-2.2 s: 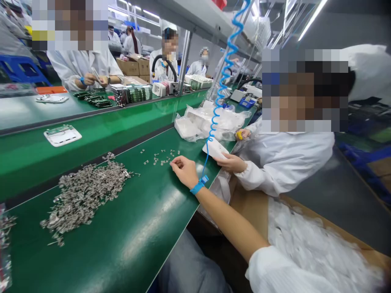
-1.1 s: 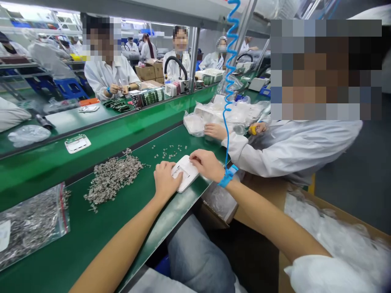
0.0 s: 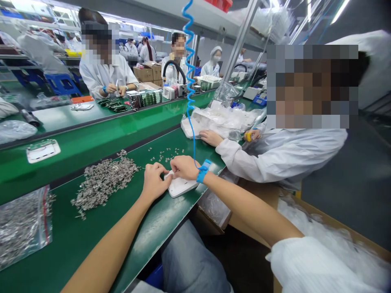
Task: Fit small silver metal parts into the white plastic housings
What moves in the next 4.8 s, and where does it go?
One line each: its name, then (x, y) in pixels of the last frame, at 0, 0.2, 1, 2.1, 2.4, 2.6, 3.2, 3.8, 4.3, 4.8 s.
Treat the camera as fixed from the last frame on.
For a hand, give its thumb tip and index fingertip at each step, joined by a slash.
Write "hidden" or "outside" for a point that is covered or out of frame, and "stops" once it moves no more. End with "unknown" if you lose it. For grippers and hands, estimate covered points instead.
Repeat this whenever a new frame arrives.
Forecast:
white plastic housing: (181, 184) (182, 183) (177, 183) outside stops
right hand: (173, 175)/(176, 172) (175, 177)/(177, 176) (179, 178)/(177, 179) (179, 149)/(178, 151) (168, 141)/(167, 143) (151, 146)/(152, 148) (146, 156)/(147, 155) (144, 153)/(150, 159) (144, 160)/(144, 158) (147, 161)/(148, 162)

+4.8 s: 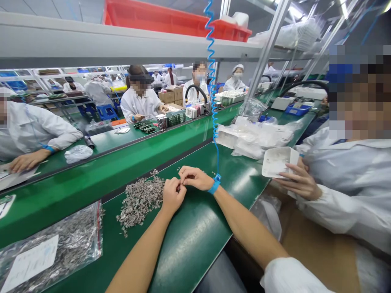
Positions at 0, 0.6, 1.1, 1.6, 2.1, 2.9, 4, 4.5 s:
white plastic housing: (280, 163) (280, 163) (280, 163) (280, 163) (226, 191) (189, 216) (190, 215) (198, 216)
left hand: (180, 184)/(180, 192) (177, 181)/(179, 181) (176, 182)/(178, 187) (183, 186)/(185, 184) (202, 203)/(199, 193) (192, 193)/(192, 195) (196, 199)/(193, 197) (197, 199)/(193, 199)
right hand: (182, 184)/(181, 185) (177, 176)/(183, 183) (180, 183)/(174, 182) (183, 177)/(178, 179) (230, 181)/(228, 184) (201, 194)/(201, 197) (204, 201)/(198, 202) (203, 201)/(199, 202)

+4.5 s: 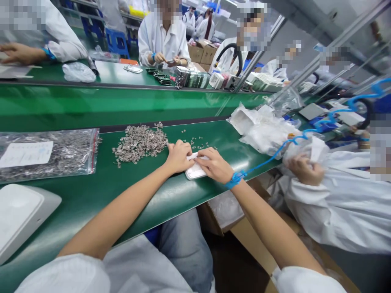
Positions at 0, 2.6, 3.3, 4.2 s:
right hand: (198, 163)/(193, 163) (197, 132)/(199, 131) (199, 135)/(198, 135) (204, 129)/(200, 127)

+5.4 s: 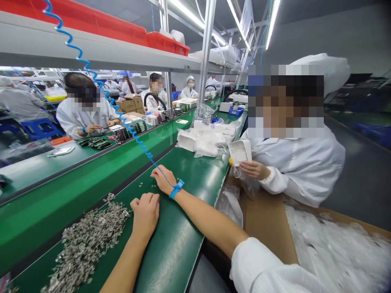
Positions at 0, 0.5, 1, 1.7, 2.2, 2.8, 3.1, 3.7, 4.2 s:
white plastic housing: (240, 152) (240, 152) (198, 178) (188, 202) (186, 206) (181, 210) (179, 212) (167, 250) hidden
left hand: (157, 198)/(160, 198) (157, 201)/(160, 200) (162, 204)/(164, 204) (169, 208)/(169, 204) (163, 204)/(166, 206) (167, 206)/(166, 206) (167, 206)/(166, 206) (148, 256)/(147, 255) unknown
right hand: (153, 173)/(153, 175) (159, 169)/(154, 170) (192, 182)/(192, 183) (176, 208)/(177, 210) (170, 206)/(170, 208) (173, 211)/(170, 212) (171, 210)/(169, 213) (171, 192)/(171, 195) (159, 188)/(157, 190)

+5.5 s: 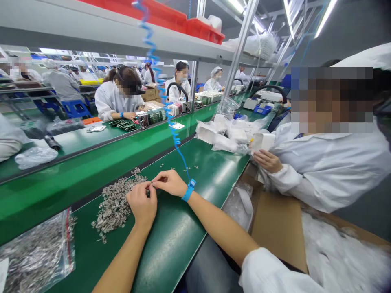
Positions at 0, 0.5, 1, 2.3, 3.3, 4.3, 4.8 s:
white plastic housing: (263, 143) (263, 143) (263, 143) (188, 206) (190, 205) (199, 230) outside
left hand: (150, 185)/(151, 184) (150, 184)/(150, 183) (150, 184)/(150, 184) (185, 204)/(183, 193) (183, 199)/(181, 199) (175, 221)/(173, 225) outside
right hand: (151, 184)/(151, 184) (151, 185)/(153, 185) (153, 184)/(153, 185) (188, 192)/(189, 194) (192, 199)/(188, 200) (198, 205)/(193, 209) (188, 170)/(186, 172)

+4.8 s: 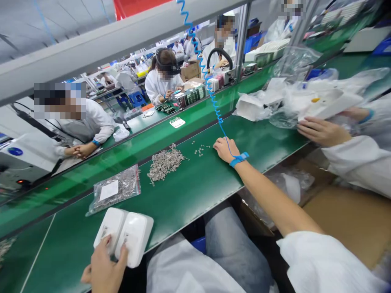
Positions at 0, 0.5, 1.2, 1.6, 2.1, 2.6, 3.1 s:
white plastic housing: (134, 238) (99, 237) stops
white plastic housing: (327, 106) (327, 106) (327, 106) (327, 106) (248, 143) (214, 162) (211, 166)
right hand: (216, 146)/(215, 148) (205, 137)/(204, 137) (187, 140)/(188, 140) (188, 141)/(189, 145) (245, 142)/(243, 144) (222, 156)/(221, 158) (211, 160)/(212, 162)

